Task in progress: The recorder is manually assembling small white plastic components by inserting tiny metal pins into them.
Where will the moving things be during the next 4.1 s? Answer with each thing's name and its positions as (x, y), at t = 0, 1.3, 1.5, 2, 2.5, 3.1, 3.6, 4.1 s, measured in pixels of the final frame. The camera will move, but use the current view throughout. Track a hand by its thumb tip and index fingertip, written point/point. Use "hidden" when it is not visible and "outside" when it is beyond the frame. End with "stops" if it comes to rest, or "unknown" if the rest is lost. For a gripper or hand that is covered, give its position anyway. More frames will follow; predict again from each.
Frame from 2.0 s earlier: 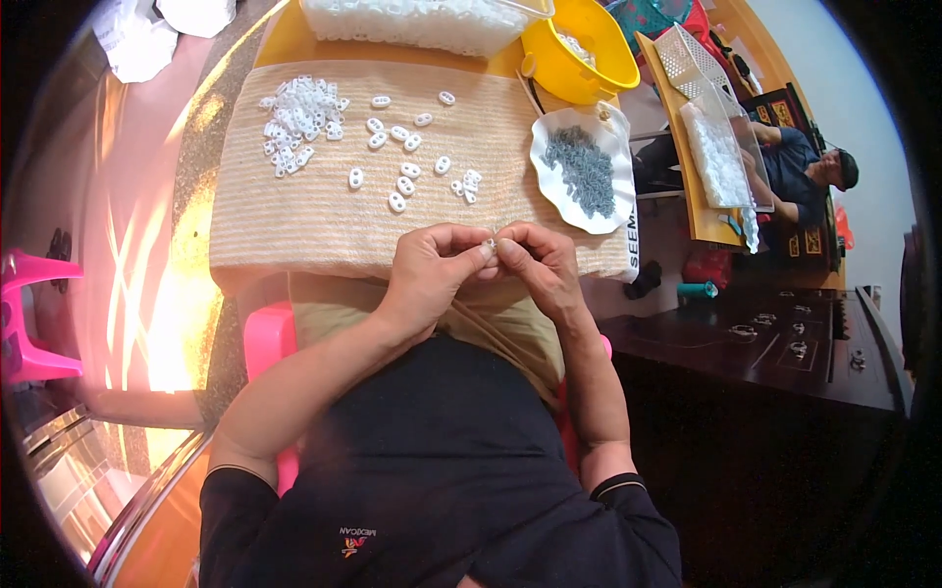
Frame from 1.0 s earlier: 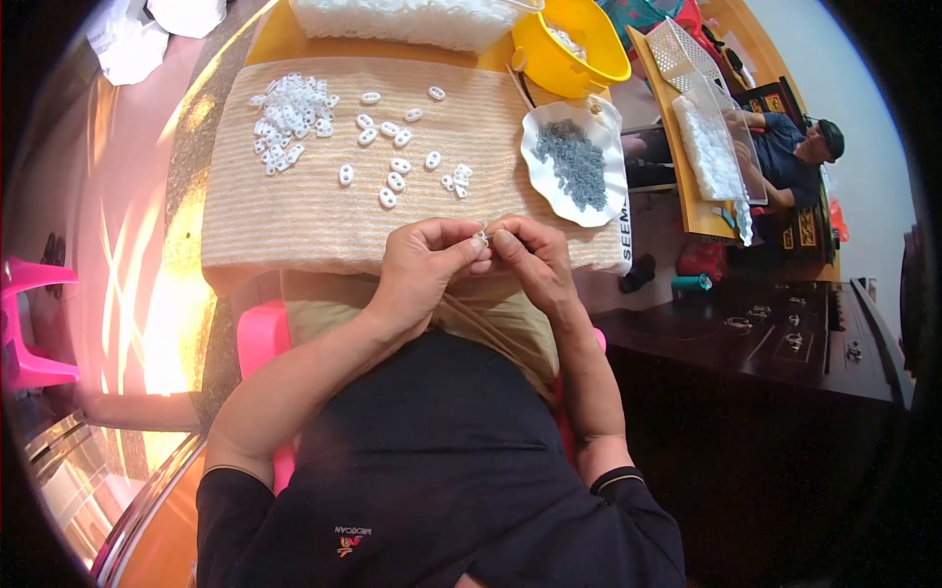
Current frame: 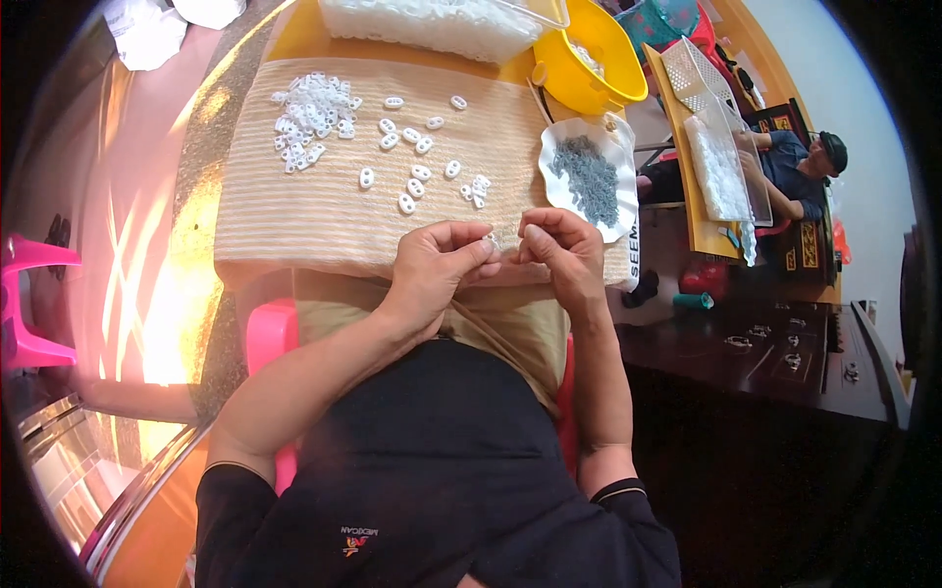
small white plastic insert: (490, 240) (469, 218) (470, 216) (471, 217) (476, 220) (479, 225) stops
white oval two-hole plastic shell: (452, 169) hidden hidden hidden (499, 203) (494, 213) stops
tiny metal spring pin: (496, 232) (477, 210) (478, 210) (479, 211) (482, 216) hidden hidden hidden
left hand: (487, 243)/(489, 233) (464, 222)/(464, 207) (464, 221)/(465, 207) (465, 221)/(465, 209) (469, 224)/(469, 212) (471, 228)/(474, 219) stops
right hand: (527, 231)/(522, 220) (456, 178)/(449, 163) (464, 169)/(457, 155) (472, 169)/(465, 156) (501, 213)/(497, 192) (500, 225)/(490, 202) stops

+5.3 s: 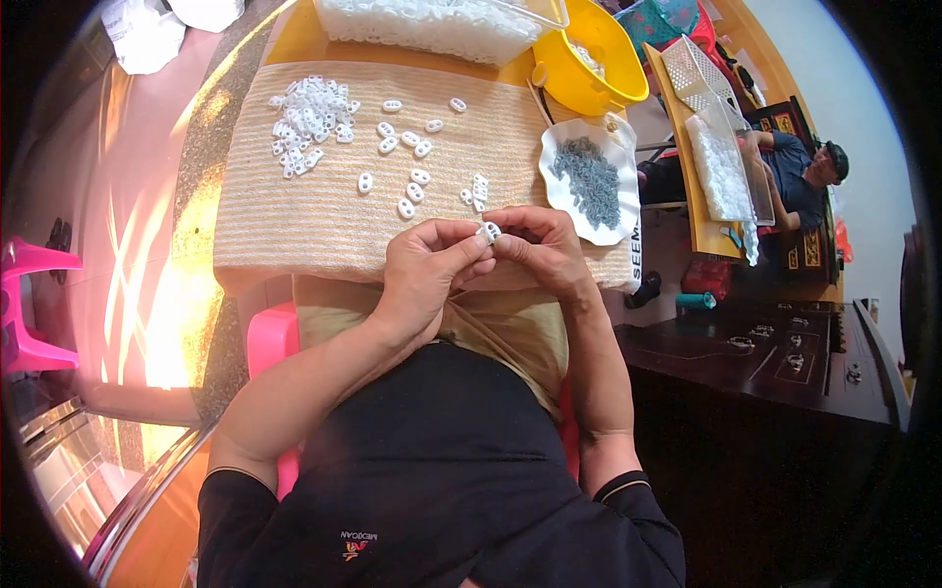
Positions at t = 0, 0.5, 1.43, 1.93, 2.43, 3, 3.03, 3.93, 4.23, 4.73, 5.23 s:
small white plastic insert: (465, 196) (465, 196) (465, 196) (465, 196) (465, 196) (465, 196) (465, 196) (482, 216) (490, 239) stops
left hand: (478, 240)/(478, 231) (485, 238)/(485, 229) (496, 243)/(484, 244) (494, 243)/(495, 247) (503, 253)/(499, 256) (503, 260)/(498, 261) (503, 260)/(497, 261) (471, 225)/(482, 235) (476, 231)/(486, 239) (486, 237)/(485, 233) (491, 245)/(490, 226)
right hand: (497, 241)/(485, 220) (504, 238)/(490, 220) (509, 255)/(493, 236) (560, 182)/(556, 175) (597, 113)/(599, 108) (489, 198)/(487, 183) (486, 200)/(483, 184) (495, 214)/(494, 211) (501, 241)/(496, 235) (504, 236)/(492, 225) (514, 214)/(509, 204)

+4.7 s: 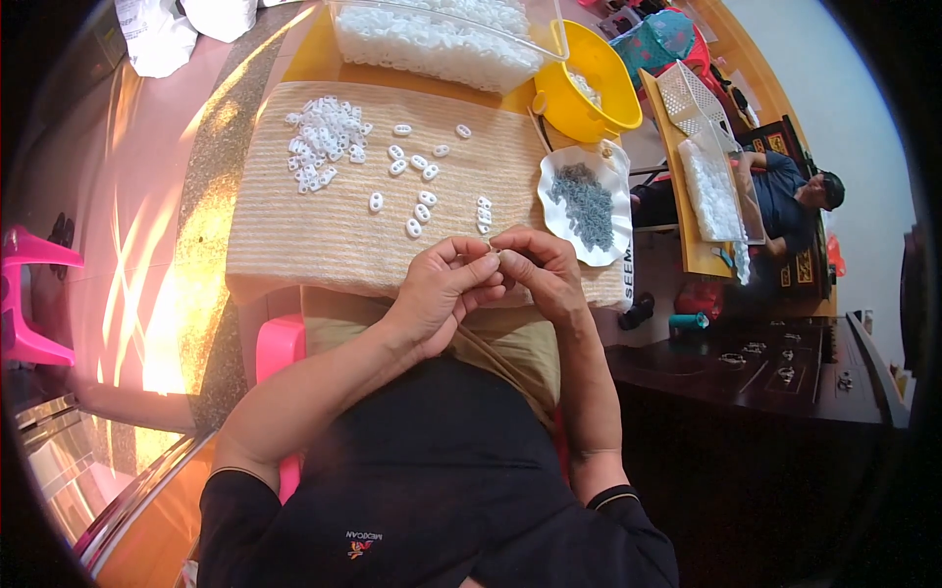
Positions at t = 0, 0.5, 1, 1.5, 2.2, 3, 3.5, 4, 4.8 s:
right hand: (505, 256)/(494, 246) (514, 236)/(510, 226) (564, 232)/(568, 220) (572, 214)/(573, 204) (553, 207)/(558, 196) (557, 223)/(561, 218) (552, 233)/(556, 227) (562, 228)/(565, 225) (577, 223)/(580, 215)

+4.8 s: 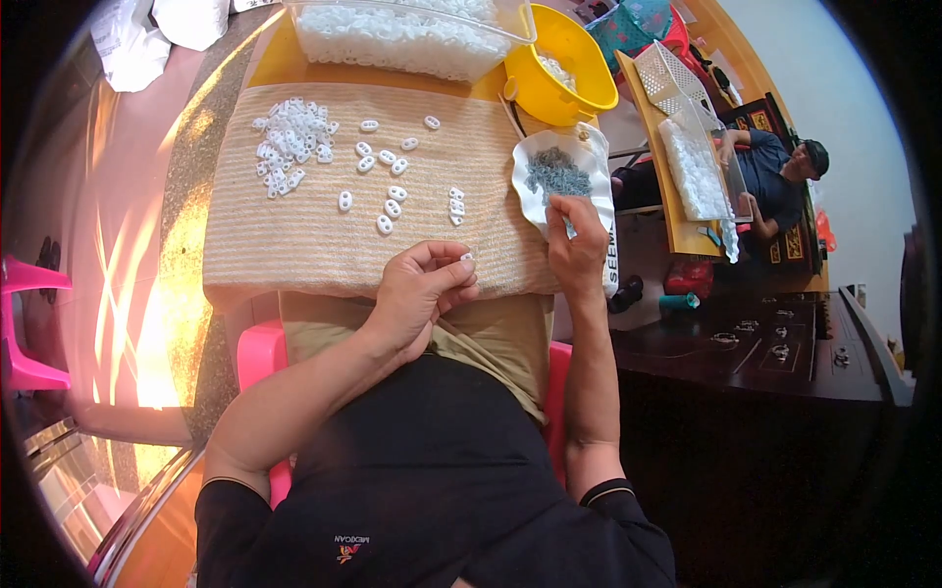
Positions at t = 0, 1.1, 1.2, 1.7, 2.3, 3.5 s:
right hand: (554, 209)/(556, 200) (491, 271)/(488, 257) (488, 269)/(483, 260) (487, 257)/(480, 251) (485, 259)/(480, 256) (486, 262)/(481, 262)

